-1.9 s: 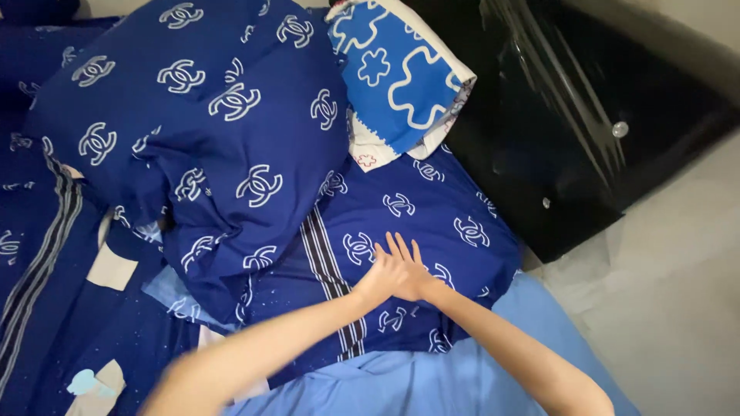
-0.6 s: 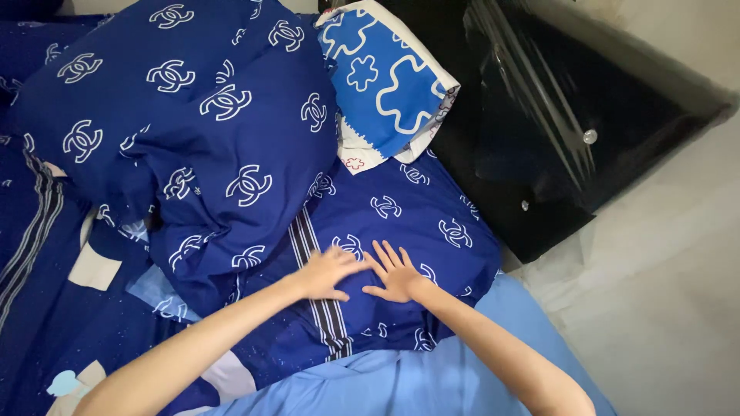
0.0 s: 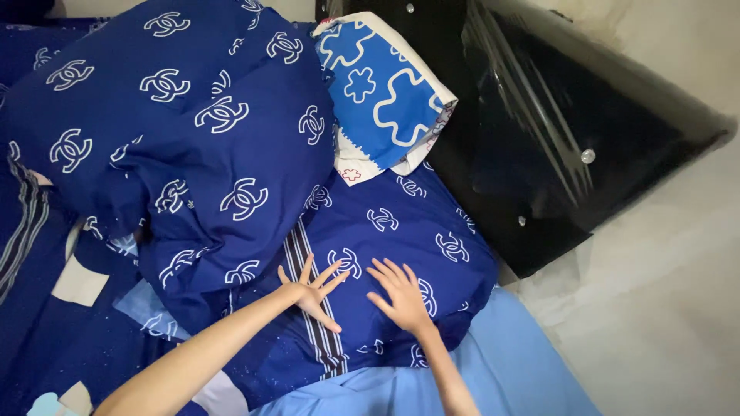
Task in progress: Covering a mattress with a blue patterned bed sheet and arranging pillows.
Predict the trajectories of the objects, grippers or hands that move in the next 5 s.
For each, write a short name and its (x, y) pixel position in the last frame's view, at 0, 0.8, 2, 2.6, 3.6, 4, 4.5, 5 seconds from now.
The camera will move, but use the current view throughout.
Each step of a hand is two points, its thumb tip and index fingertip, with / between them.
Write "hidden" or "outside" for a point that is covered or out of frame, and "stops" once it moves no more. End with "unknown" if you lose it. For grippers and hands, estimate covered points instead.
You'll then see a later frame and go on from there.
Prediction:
left hand: (337, 338)/(347, 276) (334, 336)/(345, 275) (335, 336)/(345, 274) (334, 337)/(340, 278) (327, 341)/(333, 289) (291, 284)/(303, 256) (141, 210)/(150, 179) (1, 330)/outside
right hand: (368, 301)/(368, 270) (439, 255)/(449, 238) (438, 253)/(447, 235) (434, 263)/(457, 248) (358, 277)/(360, 252) (360, 273)/(362, 248) (361, 273)/(364, 248) (358, 270)/(360, 243)

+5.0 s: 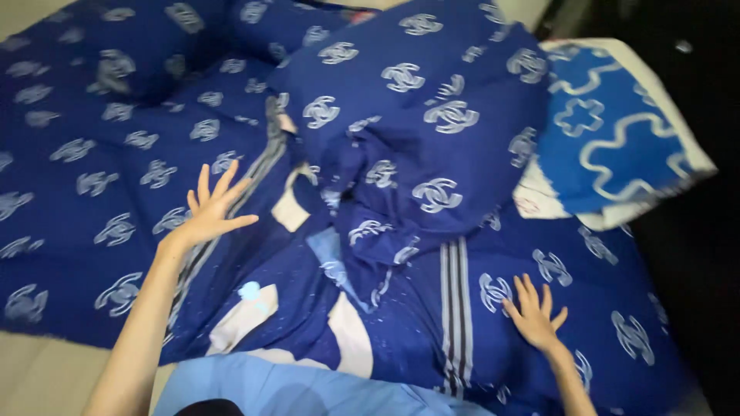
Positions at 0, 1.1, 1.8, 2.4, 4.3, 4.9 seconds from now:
dark blue patterned bed sheet: (260, 237) (260, 237) (252, 239) (251, 234) (258, 243) (225, 218)
left hand: (257, 225)/(251, 187) (215, 248)/(210, 212) (166, 233)/(136, 227) (162, 219)/(161, 220) outside (122, 212)/(88, 191)
right hand: (504, 302)/(516, 277) (347, 250)/(349, 210) (357, 253)/(356, 217) (524, 292)/(550, 258) (514, 290)/(529, 264) (475, 253)/(510, 228)

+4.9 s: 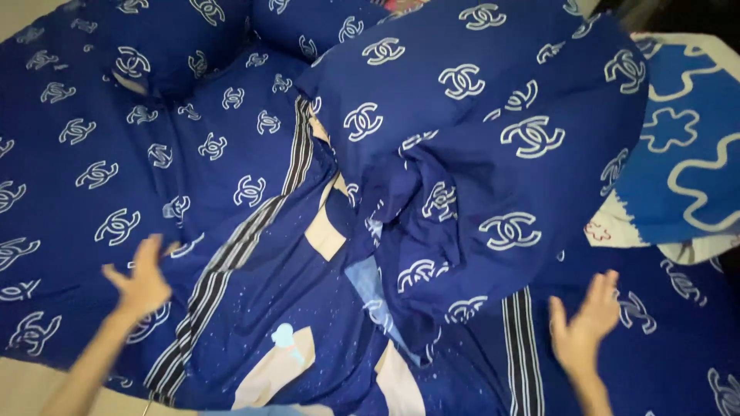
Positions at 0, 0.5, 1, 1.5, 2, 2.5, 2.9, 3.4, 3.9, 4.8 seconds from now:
left hand: (146, 245)/(108, 222) (214, 257)/(202, 229) (207, 223)/(192, 193) (197, 215)/(165, 186) (193, 207)/(156, 180) (121, 193)/(76, 159) (98, 186)/(78, 152) (90, 196)/(82, 158) (96, 206)/(86, 170) (112, 210)/(98, 173)
right hand: (553, 301)/(602, 277) (345, 197)/(353, 149) (300, 168)/(305, 120) (215, 193)/(217, 148) (217, 201)/(225, 167) (221, 203)/(231, 169) (216, 196)/(226, 162) (76, 133)/(79, 95) (48, 156)/(57, 120) (50, 170)/(66, 137)

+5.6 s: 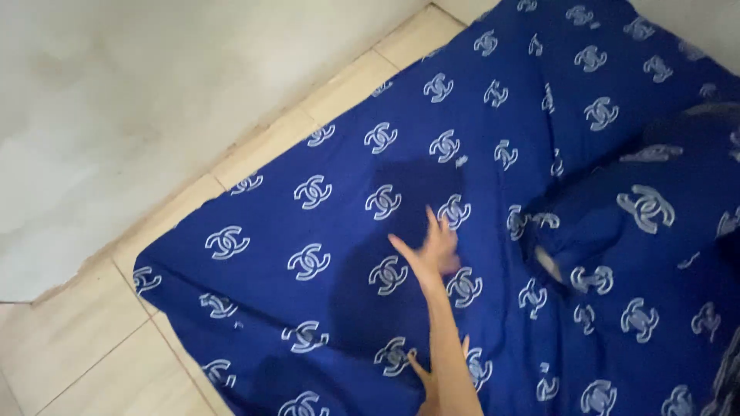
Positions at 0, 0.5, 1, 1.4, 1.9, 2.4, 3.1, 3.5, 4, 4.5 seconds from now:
dark blue patterned bed sheet: (491, 289) (491, 289) (491, 289) (468, 365) (462, 350) outside (452, 374) (439, 408) (444, 402) (447, 394)
right hand: (390, 239)/(429, 207) (333, 240)/(366, 189) (352, 262)/(376, 235) (389, 313)/(423, 288) (390, 312)/(415, 288) (391, 310)/(411, 287) (393, 306)/(411, 284) (395, 306)/(413, 284) (392, 309)/(410, 286) (384, 319)/(405, 290)

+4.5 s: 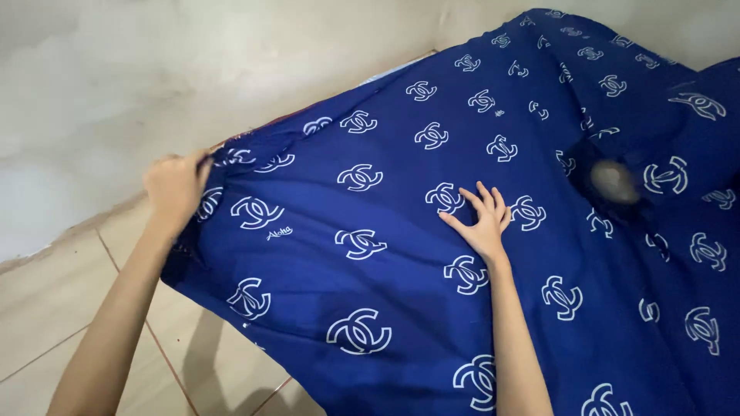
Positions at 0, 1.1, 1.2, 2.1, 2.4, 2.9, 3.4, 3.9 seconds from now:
left hand: (210, 161)/(205, 157) (308, 148)/(293, 120) (279, 146)/(255, 118) (339, 205)/(332, 165) (353, 206)/(350, 174) (356, 201)/(352, 171) (353, 200)/(349, 170) (331, 197)/(327, 170)
right hand: (438, 220)/(458, 194) (444, 215)/(459, 193) (445, 214)/(459, 193) (449, 203)/(461, 182) (448, 202)/(462, 180) (447, 200)/(461, 181) stops

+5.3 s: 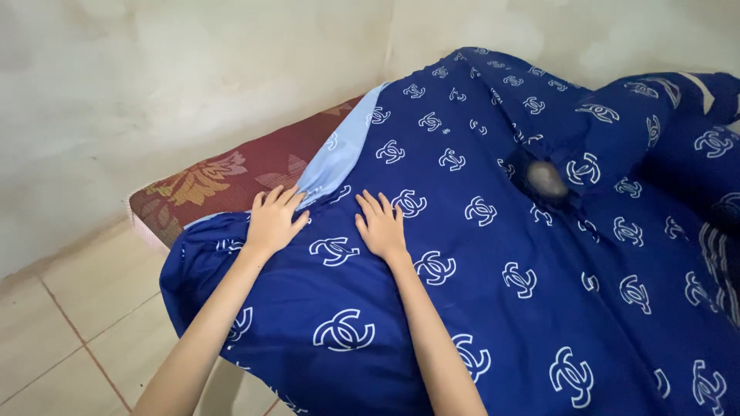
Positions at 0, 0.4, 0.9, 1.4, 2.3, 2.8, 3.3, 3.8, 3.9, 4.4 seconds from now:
dark blue patterned bed sheet: (497, 277) (497, 270) (496, 270) (491, 267) (489, 265) (489, 263) (489, 265) (485, 264) (487, 264) (485, 258)
left hand: (308, 214)/(302, 192) (310, 211)/(302, 193) (308, 218)/(301, 195) (308, 214)/(302, 192) (308, 205)/(303, 189) (307, 201)/(301, 168) (301, 192)/(301, 182) (193, 181)/(170, 192) (195, 204)/(173, 208) (286, 149)/(271, 82)
right hand: (357, 217)/(359, 196) (362, 210)/(370, 185) (414, 207)/(433, 189) (419, 208)/(433, 192) (382, 194)/(379, 176) (330, 231)/(330, 200) (360, 218)/(366, 198) (365, 216)/(371, 197) stops

